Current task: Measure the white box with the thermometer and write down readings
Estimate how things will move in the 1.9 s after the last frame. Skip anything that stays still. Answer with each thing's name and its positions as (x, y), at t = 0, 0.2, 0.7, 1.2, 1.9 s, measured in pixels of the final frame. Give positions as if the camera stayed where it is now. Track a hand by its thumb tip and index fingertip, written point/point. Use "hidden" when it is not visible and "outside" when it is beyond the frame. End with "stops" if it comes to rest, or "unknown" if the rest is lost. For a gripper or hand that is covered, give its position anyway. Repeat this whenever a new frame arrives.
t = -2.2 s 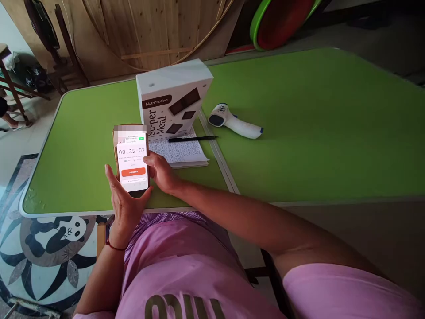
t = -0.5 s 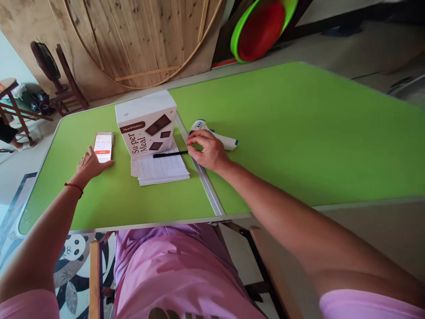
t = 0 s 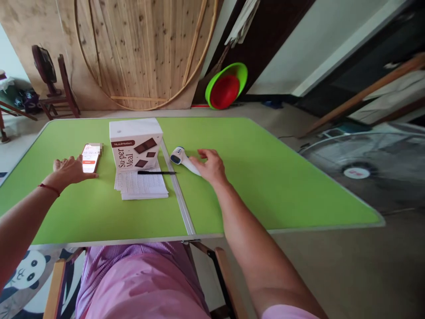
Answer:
white Super Meal box: (136, 146) (136, 146) (136, 148) (129, 138) (134, 137)
white and blue infrared thermometer: (186, 160) (183, 161) (186, 147) (143, 162) (144, 166)
left hand: (100, 175)/(81, 156) (113, 171)/(97, 144) (131, 163)/(124, 150) (121, 147)/(122, 148) (121, 149)/(126, 148)
right hand: (190, 157)/(195, 153) (177, 166)/(185, 160) (182, 158)/(186, 153) (140, 163)/(141, 164) (137, 167)/(139, 172)

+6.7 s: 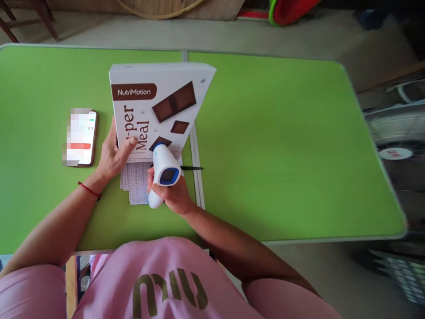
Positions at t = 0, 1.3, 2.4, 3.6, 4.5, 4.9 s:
white and blue infrared thermometer: (163, 175) (189, 186) (237, 149) stops
black pen: (189, 167) (189, 167) (173, 166) (212, 211) stops
right hand: (148, 184)/(149, 176) (174, 192)/(177, 193) (188, 168)/(190, 168) (174, 189)/(178, 198) stops

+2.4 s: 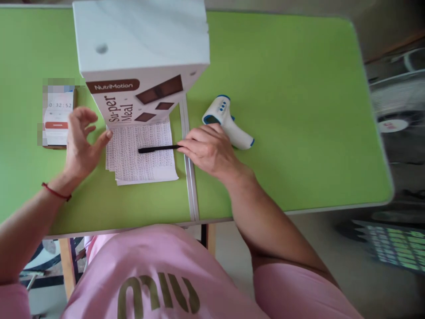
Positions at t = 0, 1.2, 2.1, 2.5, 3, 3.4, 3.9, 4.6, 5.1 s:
black pen: (163, 148) (198, 187) (199, 186) (197, 187) (198, 187) (197, 187) (203, 186) (201, 186) (199, 184)
right hand: (177, 149)/(179, 149) (161, 170)/(166, 179) (161, 171)/(165, 179) (161, 171)/(165, 179) (164, 170)/(168, 179) stops

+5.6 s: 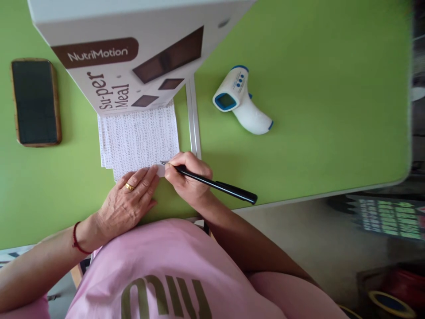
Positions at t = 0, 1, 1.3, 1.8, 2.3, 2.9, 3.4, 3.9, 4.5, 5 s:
white Super Meal box: (135, 54) (135, 54) (135, 54) (135, 54) (135, 54) (135, 54) (135, 54) (134, 59) (133, 64) (131, 69)
white and blue infrared thermometer: (241, 104) (241, 104) (241, 104) (241, 104) (241, 104) (241, 104) (241, 104) (237, 110) hidden (177, 157)
black pen: (211, 182) (185, 155) (182, 159) (182, 161) (180, 153) (181, 147) stops
left hand: (155, 198)/(159, 178) (145, 178)/(146, 176) (145, 176)/(147, 172) (146, 172)/(147, 170) (142, 166)/(146, 161) (144, 168)/(143, 167) (133, 154)/(128, 159) unknown
right hand: (168, 164)/(172, 173) (164, 172)/(168, 142) (162, 180)/(165, 149) (161, 170)/(164, 149) (160, 163)/(159, 138) (187, 130)/(166, 126) (202, 124)/(225, 83) (216, 123)/(225, 113) (224, 152)/(202, 133) (152, 156)/(150, 149)

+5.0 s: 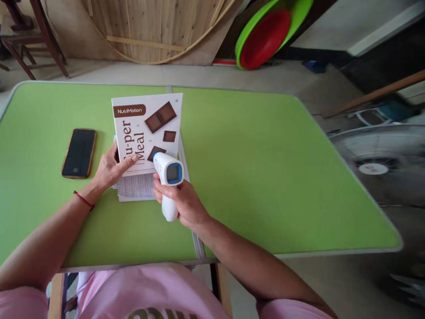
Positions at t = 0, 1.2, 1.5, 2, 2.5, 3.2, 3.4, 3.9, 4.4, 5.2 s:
white Super Meal box: (147, 133) (147, 131) (148, 131) (147, 131) (147, 132) (151, 117) (145, 122) stops
white and blue infrared thermometer: (169, 182) (165, 177) (166, 177) (165, 179) (201, 183) (206, 166) (202, 166) (207, 166) stops
black pen: (181, 188) (181, 188) (181, 188) (181, 188) (181, 188) (181, 188) (181, 188) (184, 178) (223, 184) (210, 194)
left hand: (139, 156)/(133, 146) (140, 156)/(133, 147) (140, 155)/(133, 147) (140, 157)/(130, 146) (139, 155)/(131, 145) (135, 148)/(123, 123) (132, 150)/(124, 127) (120, 160)/(110, 151) (166, 221)/(169, 203) (168, 221)/(170, 200)
right hand: (155, 186)/(154, 182) (151, 185)/(152, 186) (152, 185)/(152, 185) (151, 187)/(154, 187) (185, 190)/(185, 186) (195, 175)/(203, 169) (193, 176)/(203, 166) (180, 175)/(172, 163) (197, 172)/(189, 171) (172, 183)/(178, 189)

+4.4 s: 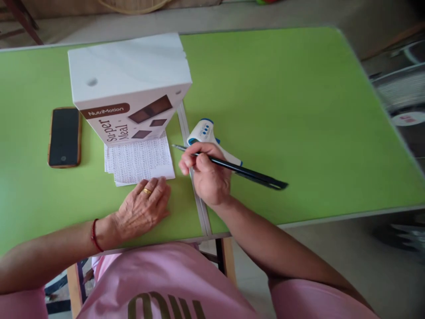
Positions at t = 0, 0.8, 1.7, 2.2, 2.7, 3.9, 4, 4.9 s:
black pen: (231, 167) (213, 177) (207, 180) (209, 179) stops
right hand: (198, 156)/(189, 154) (171, 168)/(178, 174) (168, 168)/(176, 177) (170, 168)/(178, 176) stops

